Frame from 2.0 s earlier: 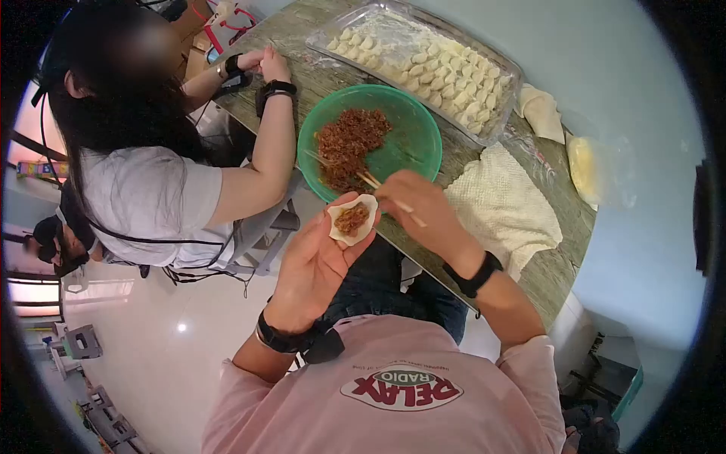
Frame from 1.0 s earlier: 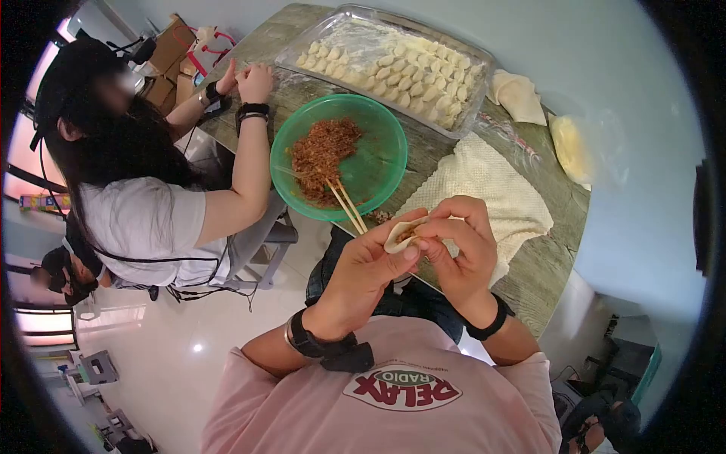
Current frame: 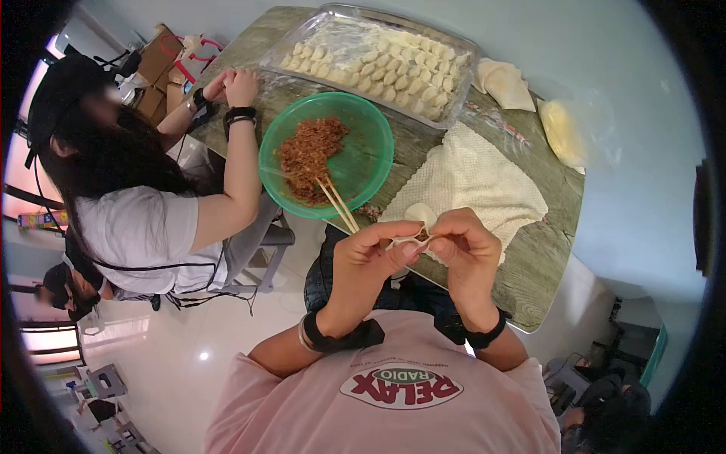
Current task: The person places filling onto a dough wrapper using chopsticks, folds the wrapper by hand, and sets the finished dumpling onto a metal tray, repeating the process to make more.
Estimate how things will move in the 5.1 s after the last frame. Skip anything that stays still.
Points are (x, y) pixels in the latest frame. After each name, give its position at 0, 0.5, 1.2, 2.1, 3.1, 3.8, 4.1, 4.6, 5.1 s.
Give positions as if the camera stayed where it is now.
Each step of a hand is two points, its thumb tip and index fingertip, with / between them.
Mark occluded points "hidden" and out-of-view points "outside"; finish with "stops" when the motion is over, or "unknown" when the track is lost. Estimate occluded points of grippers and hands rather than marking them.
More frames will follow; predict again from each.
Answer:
dumpling with meat filling: (413, 241) (408, 245) (407, 250) (428, 257) (429, 257) (422, 258) (419, 255) (427, 252) (423, 268)
left hand: (414, 250)/(415, 227) (414, 259)/(413, 227) (406, 261)/(404, 237) (425, 262)/(426, 245) (420, 262)/(424, 247) (409, 234)/(436, 230) (404, 236)/(429, 241) (411, 228)/(440, 238) (415, 239)/(439, 249)
right hand: (430, 244)/(435, 230) (427, 247)/(433, 235) (421, 250)/(421, 238) (442, 259)/(445, 250) (437, 257)/(440, 247) (441, 250)/(435, 241) (440, 247)/(436, 236) (443, 229)/(412, 227) (430, 239)/(409, 244)

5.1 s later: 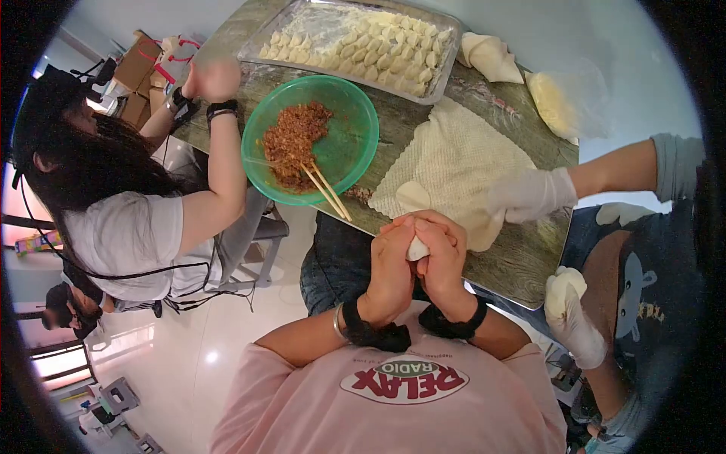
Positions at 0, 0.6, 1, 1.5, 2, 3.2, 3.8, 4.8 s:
dumpling with meat filling: (417, 249) (421, 221) (422, 225) (423, 233) (420, 240) (410, 259) (428, 264) (429, 242)
left hand: (406, 219)/(433, 228) (374, 202)/(442, 197) (383, 210)/(442, 204) (387, 214)/(442, 211) (383, 223)/(437, 218) (373, 247)/(427, 235) (410, 249)/(428, 258) (403, 221)/(441, 223)
right hand: (423, 217)/(401, 224) (424, 235)/(432, 222) (427, 237)/(434, 227) (427, 240)/(425, 234) (427, 244)/(434, 223) (424, 266)/(436, 247) (441, 238)/(412, 236) (428, 248)/(433, 220)

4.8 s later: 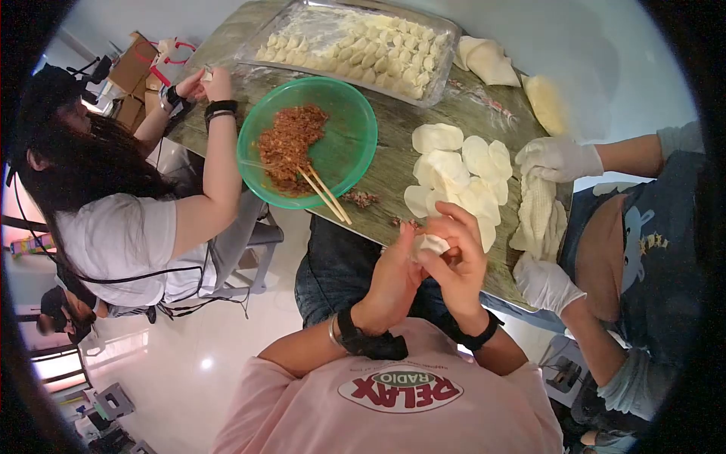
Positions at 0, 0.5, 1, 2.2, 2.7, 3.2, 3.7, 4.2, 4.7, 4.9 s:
dumpling with meat filling: (430, 245) (433, 239) (436, 234) outside (377, 21) (379, 24) hidden hidden hidden hidden
left hand: (404, 224)/(442, 226) (428, 251)/(437, 234) (421, 239)/(417, 223) (387, 212)/(388, 203) (385, 211)/(387, 203) (266, 58)/(267, 59) (357, 131)/(359, 128) (388, 207)/(386, 197) (389, 207)/(388, 199) (391, 210)/(391, 201)
right hand: (429, 251)/(434, 223) (434, 255)/(419, 231) (446, 237)/(436, 216) outside (376, 19)/(372, 17) (384, 21)/(376, 21) outside (480, 197)/(483, 184) (478, 243)/(492, 225) (479, 243)/(490, 230)

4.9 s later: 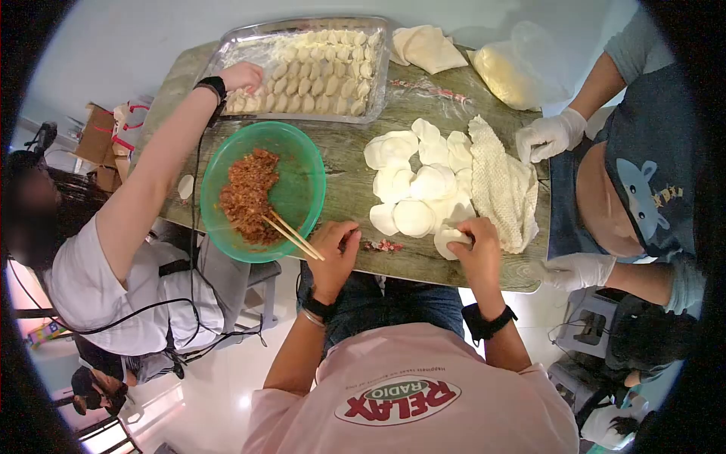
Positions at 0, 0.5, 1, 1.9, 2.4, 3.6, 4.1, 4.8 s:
wooden chopsticks: (294, 235) (294, 235) (294, 235) (287, 229) (304, 156) (292, 223) stops
round dough wrapper: (451, 242) (451, 236) (412, 251) (328, 278) (305, 282) (336, 270) (331, 273) (323, 274)
left hand: (358, 236)/(355, 228) (417, 252)/(414, 229) (422, 260)/(422, 237) (320, 270)/(330, 253) (300, 275)/(310, 259) (330, 266)/(340, 251) (324, 268)/(332, 253) (316, 269)/(325, 256)
right hand: (455, 244)/(463, 229) (456, 231)/(460, 225) (484, 237)/(488, 231) (295, 261)/(279, 250) (278, 149)/(287, 156) (465, 227)/(469, 208) (436, 185)/(451, 171) (429, 191)/(438, 170)

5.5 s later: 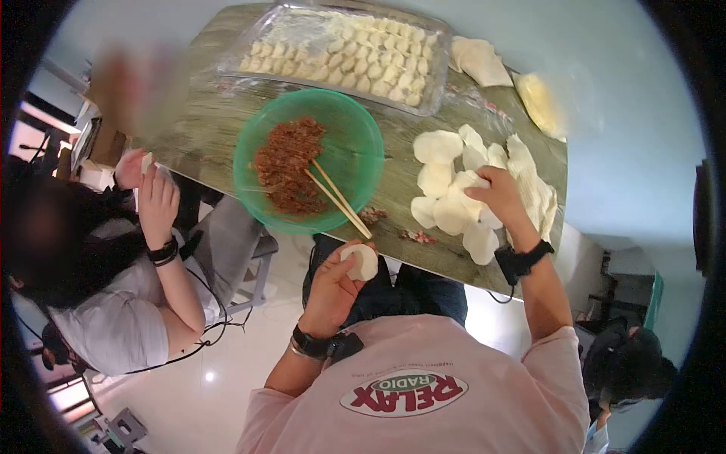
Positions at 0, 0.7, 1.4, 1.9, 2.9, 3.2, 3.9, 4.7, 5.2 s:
wooden chopsticks: (339, 200) (339, 200) (339, 200) (328, 182) (355, 138) (354, 140) (349, 127) (407, 204) (423, 187)
round dough wrapper: (360, 262) (323, 269) (333, 261) (346, 264) (344, 266) (340, 268) (338, 271) (332, 190) (345, 200)
small stack of dough wrappers: (471, 187) (314, 44) (234, 115) stops
left hand: (352, 257)/(361, 244) (313, 262)/(324, 249) (326, 256)/(336, 245) (340, 258)/(350, 246) (335, 261)/(347, 248) (331, 263)/(343, 250) (326, 263)/(341, 250) (292, 182)/(325, 166) (306, 187)/(342, 173)
right hand: (470, 194)/(479, 184) (289, 35)/(283, 39) (355, 133)/(318, 116) (347, 222)/(332, 207) (354, 117)/(350, 124) (354, 123)/(347, 128) (358, 113)/(347, 119) (430, 247)/(423, 229) (471, 183)/(454, 189)

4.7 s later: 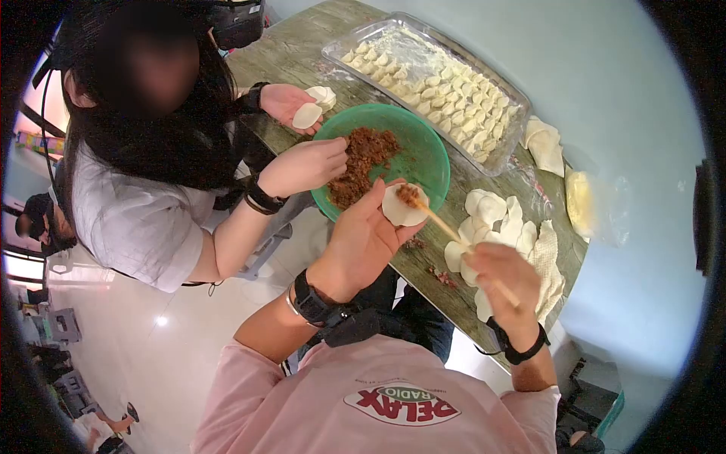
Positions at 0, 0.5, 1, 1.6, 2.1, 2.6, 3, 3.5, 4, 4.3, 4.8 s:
wooden chopsticks: (459, 242) (477, 233) (477, 227) (471, 208) (421, 163) (441, 160) (463, 228) (480, 240) (484, 254) (481, 255) (446, 205)
round dough wrapper: (405, 204) (411, 217) (405, 220) (392, 222) (378, 234) (372, 221) (389, 224) (402, 239) (414, 255) (415, 257) (384, 257)
left hand: (375, 182)/(406, 182) (384, 192)/(417, 194) (381, 197)/(412, 199) (369, 201)/(400, 203) (354, 215)/(384, 212) (348, 204)/(377, 201) (367, 203)/(397, 203) unknown
right hand: (471, 282)/(474, 265) (523, 242)/(505, 243) (532, 211)/(512, 215) (520, 195)/(501, 200) (429, 151)/(423, 156) (473, 156)/(459, 156) (511, 217)/(492, 219) (537, 233)/(517, 236) (542, 245)/(523, 251) (536, 246)/(516, 252) (469, 210)/(461, 207)

